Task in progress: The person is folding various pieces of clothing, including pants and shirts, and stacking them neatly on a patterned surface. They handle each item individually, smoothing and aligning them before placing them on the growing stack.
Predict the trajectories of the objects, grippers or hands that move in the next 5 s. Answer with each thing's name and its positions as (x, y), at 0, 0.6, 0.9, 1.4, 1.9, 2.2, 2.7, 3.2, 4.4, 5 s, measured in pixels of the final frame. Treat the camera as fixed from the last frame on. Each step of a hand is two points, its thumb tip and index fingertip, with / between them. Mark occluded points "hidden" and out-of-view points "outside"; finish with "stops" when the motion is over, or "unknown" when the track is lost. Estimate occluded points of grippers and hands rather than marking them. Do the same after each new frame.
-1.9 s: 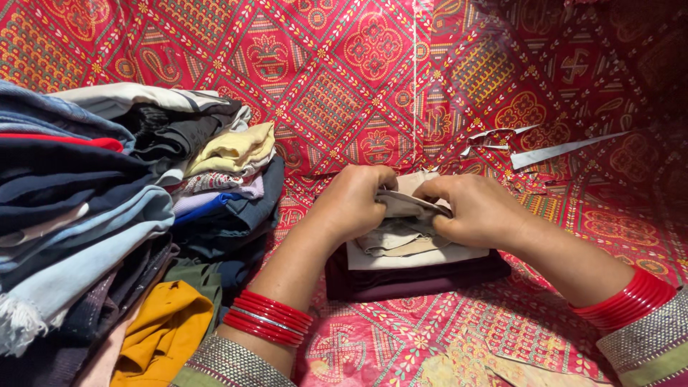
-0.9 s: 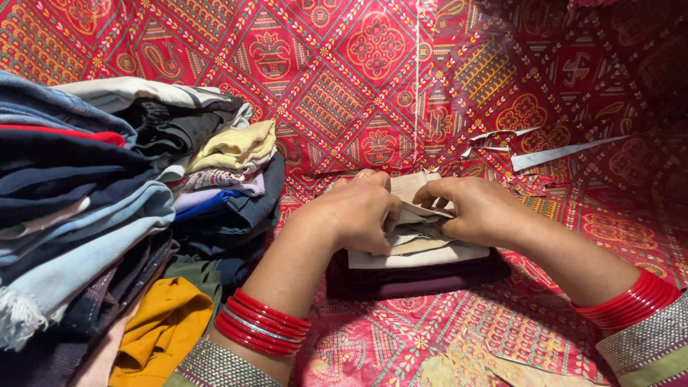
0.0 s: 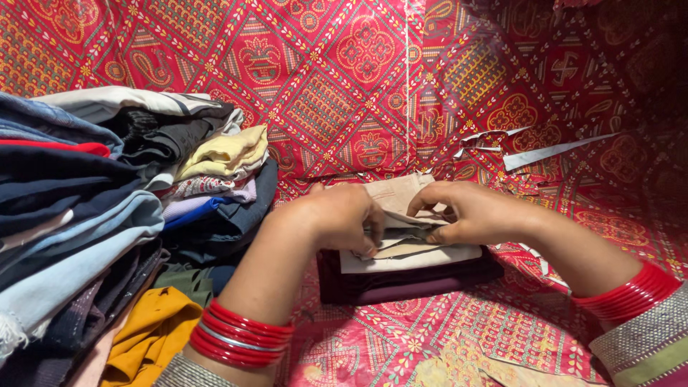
beige folded pants: (403, 220) (403, 219) (402, 217) (402, 219) (403, 219) (403, 220) (399, 206) (408, 202) (397, 197) (395, 204)
left hand: (366, 257)/(376, 243) (395, 227)/(390, 223) (381, 241)/(376, 238) (376, 240)/(375, 228) (368, 252)/(368, 246) (387, 279)/(387, 235) (379, 241)/(381, 221) (377, 219)/(392, 212) (352, 253)/(376, 219) (361, 256)/(376, 228)
right hand: (433, 239)/(408, 212) (430, 215)/(422, 218) (435, 228)/(430, 232) (436, 240)/(429, 237) (444, 247)/(436, 242) (445, 270)/(419, 233) (440, 237)/(414, 215) (431, 205)/(428, 188) (454, 242)/(419, 195) (456, 252)/(397, 185)

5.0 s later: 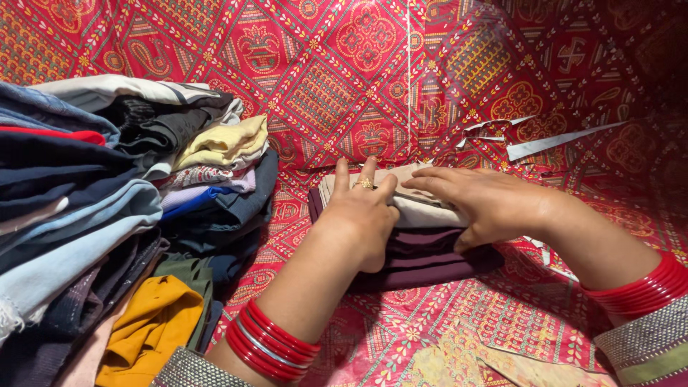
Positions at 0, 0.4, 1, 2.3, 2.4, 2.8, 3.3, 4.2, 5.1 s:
left hand: (367, 248)/(383, 221) (362, 226)/(384, 206) (364, 239)/(383, 217) (376, 188)/(363, 187) (388, 191)/(378, 179) (406, 229)/(384, 225) (426, 236)/(403, 210) (399, 271)/(393, 232) (399, 202)/(400, 199)
right hand: (464, 246)/(403, 178) (479, 230)/(422, 156) (469, 245)/(419, 177) (458, 238)/(413, 202) (453, 237)/(420, 207) (438, 200)/(432, 202) (431, 205)/(421, 183) (454, 207)/(458, 209) (460, 173)/(451, 188)

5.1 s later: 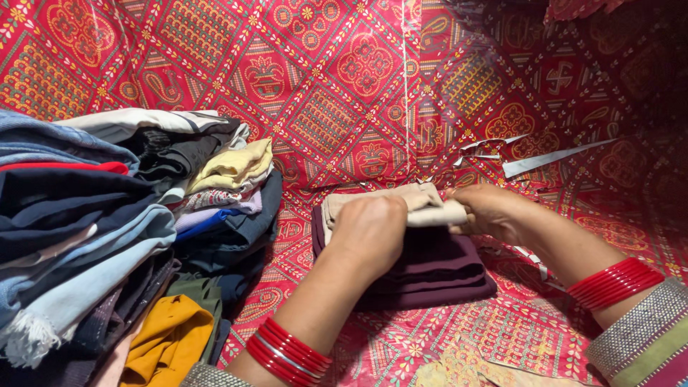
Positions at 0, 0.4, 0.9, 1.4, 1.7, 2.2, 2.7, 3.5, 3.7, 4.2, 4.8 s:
beige folded pants: (400, 204) (412, 209) (452, 225) (510, 217) (509, 217) (508, 164) (397, 233) (383, 233) (385, 236) (379, 224) (379, 224)
maroon folded garment: (414, 266) (414, 266) (414, 266) (398, 255) (398, 255) (393, 251) (390, 275) stops
left hand: (390, 221)/(391, 219) (413, 219)/(409, 220) (448, 192)/(428, 200) (352, 233)/(320, 216) (330, 247)/(319, 236) (420, 263)/(401, 227) (359, 222)/(341, 218) (338, 236)/(335, 221) (369, 216)/(352, 211) (410, 251)/(394, 236) (423, 304)/(416, 224)
right hand: (450, 191)/(442, 206) (453, 179)/(440, 214) (460, 194)/(450, 163) (532, 199)/(515, 171) (535, 194)/(514, 167) (558, 139)/(539, 110) (424, 215)/(430, 195) (416, 230)/(423, 217) (409, 231)/(403, 207) (419, 221)/(409, 210) (429, 219)/(420, 208)

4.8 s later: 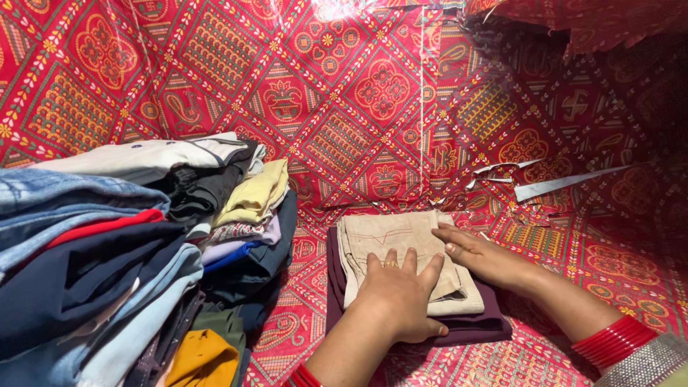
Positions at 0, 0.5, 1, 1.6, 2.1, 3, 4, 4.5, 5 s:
beige folded pants: (404, 256) (404, 256) (404, 256) (404, 256) (395, 262) (328, 250) (301, 247) stops
maroon folded garment: (446, 326) (446, 326) (446, 326) (446, 326) (432, 334) (360, 315) (360, 322) stops
white buttoned shirt: (148, 158) (148, 158) (148, 158) (148, 158) (148, 158) (148, 158) (148, 158) (148, 158) (86, 150)
left hand: (445, 339)/(437, 252) (467, 303)/(439, 249) (450, 282)/(423, 245) (454, 308)/(434, 262) (431, 362)/(427, 264) (373, 324)/(358, 245) (376, 322)/(375, 245) (400, 277)/(390, 258) (397, 268)/(391, 241)
right hand: (449, 244)/(438, 231) (441, 241)/(428, 227) (443, 227)/(432, 207) (361, 240)/(346, 228) (427, 240)/(441, 211) (380, 240)/(387, 214) (373, 237)/(369, 225) (222, 160)/(196, 124) (146, 165)/(127, 137)

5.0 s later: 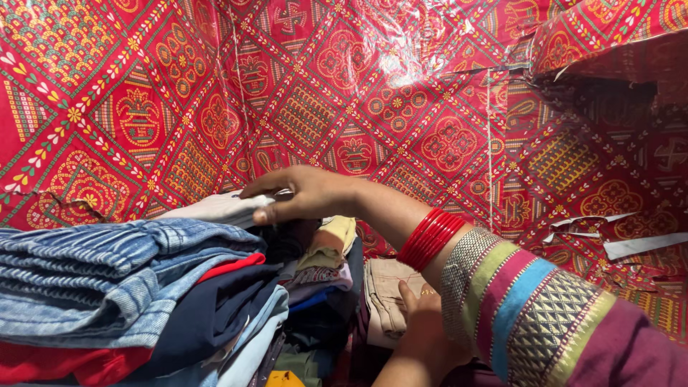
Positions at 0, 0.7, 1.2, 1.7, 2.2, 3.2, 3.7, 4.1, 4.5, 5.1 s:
white buttoned shirt: (224, 210) (248, 175) (376, 181) (460, 219) (430, 278) (424, 295) (431, 301) stops
left hand: (474, 324)/(465, 294) (444, 269)/(448, 272) (291, 217)/(335, 192) (410, 207)/(433, 203) (397, 276)/(395, 276) (382, 282)/(373, 266) (429, 286)/(404, 266) (445, 300)/(406, 274) (449, 303)/(406, 277) (415, 279)/(392, 256)
right hand: (261, 220)/(245, 197) (280, 165)/(265, 150) (417, 148)/(391, 133) (486, 186)/(462, 178) (472, 319)/(444, 295) (482, 332)/(438, 309) (447, 254)/(424, 245) (414, 273)/(405, 257) (388, 262)/(376, 257) (419, 244)/(414, 233)

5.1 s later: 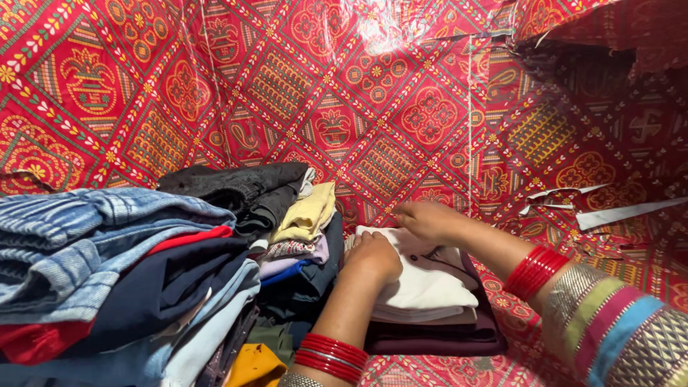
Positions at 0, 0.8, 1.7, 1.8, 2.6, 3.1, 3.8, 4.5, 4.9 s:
black folded shorts: (243, 192) (238, 192) (217, 188) (213, 185) (384, 122) (428, 177) (427, 227) (414, 262) (414, 265)
left hand: (396, 253)/(373, 232) (407, 270)/(386, 261) (394, 272)/(382, 254) (394, 272)/(380, 254) (335, 197)/(378, 205) (365, 196)/(413, 201) (384, 210)/(387, 200) (354, 247)/(341, 223) (373, 248)/(347, 218)
right hand: (400, 218)/(395, 208) (297, 166)/(297, 182) (245, 159)/(240, 163) (243, 152)/(239, 153) (402, 56)/(397, 63) (437, 96)/(424, 94) (465, 182)/(444, 156) (446, 249)/(438, 222) (444, 248)/(445, 219)

